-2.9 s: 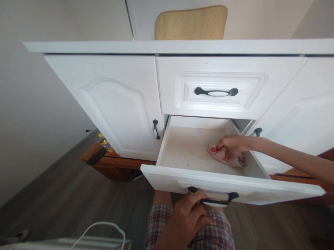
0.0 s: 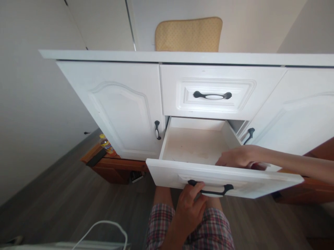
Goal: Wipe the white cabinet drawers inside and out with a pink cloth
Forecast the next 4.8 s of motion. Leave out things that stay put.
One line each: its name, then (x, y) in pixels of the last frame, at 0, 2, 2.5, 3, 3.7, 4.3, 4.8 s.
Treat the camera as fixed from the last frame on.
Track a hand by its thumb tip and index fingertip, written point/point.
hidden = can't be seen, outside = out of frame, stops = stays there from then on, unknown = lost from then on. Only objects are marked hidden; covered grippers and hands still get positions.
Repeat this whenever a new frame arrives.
pink cloth: hidden (268, 198) (241, 199) (239, 176) (159, 115) (182, 138) (239, 158)
white drawer with black handle: (212, 175) (207, 149) (202, 133) stops
left hand: (200, 198)/(206, 199) (198, 169)/(202, 169) (197, 150)/(201, 148) (188, 161)/(192, 156) (159, 203)/(156, 202) (160, 202)/(156, 201) (162, 200)/(157, 199)
right hand: (224, 176)/(226, 179) (274, 192)/(264, 187) (246, 204)/(244, 203) (242, 177)/(247, 170) (160, 125)/(159, 114) (182, 146)/(182, 139) (237, 162)/(245, 157)

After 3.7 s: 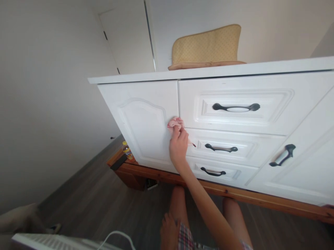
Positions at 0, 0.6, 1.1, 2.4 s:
pink cloth: (176, 126) (200, 150) (275, 181) outside
white drawer with black handle: (215, 171) (215, 171) (215, 171) (244, 192)
left hand: (175, 220)/(171, 216) (175, 218)/(171, 216) (177, 216)/(172, 214) (212, 197)/(216, 197)
right hand: (178, 137)/(176, 125) (200, 158)/(200, 150) (272, 186)/(284, 180) outside

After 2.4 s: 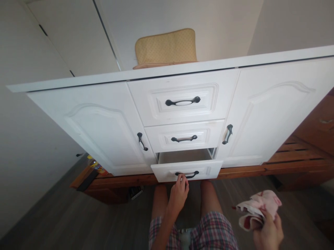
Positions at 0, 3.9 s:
white drawer with black handle: (187, 169) (173, 207)
left hand: (185, 184)/(188, 183) (195, 234)/(198, 227)

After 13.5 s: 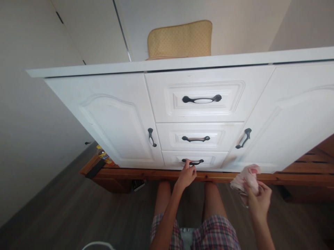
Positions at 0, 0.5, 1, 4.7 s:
pink cloth: (246, 181) (192, 154) (176, 171) (174, 141)
white drawer with black handle: (197, 137) (197, 137) (197, 137) (209, 183)
left hand: (194, 173)/(197, 173) (172, 200)/(171, 209) (177, 223)/(174, 226) (199, 211)/(208, 205)
right hand: (244, 184)/(257, 184) (189, 159)/(191, 154) (175, 173)/(169, 172) (174, 146)/(171, 144)

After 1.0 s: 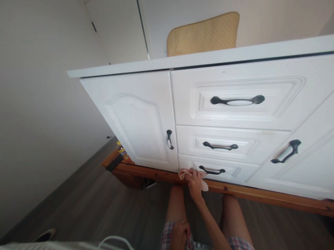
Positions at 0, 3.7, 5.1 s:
pink cloth: (191, 176) (193, 146) hidden
white drawer with black handle: (222, 144) (241, 205) (241, 206)
left hand: (191, 235)/(187, 238) (231, 241)/(244, 237) (229, 246)/(240, 237)
right hand: (190, 179)/(184, 177) (192, 150)/(189, 148) unknown

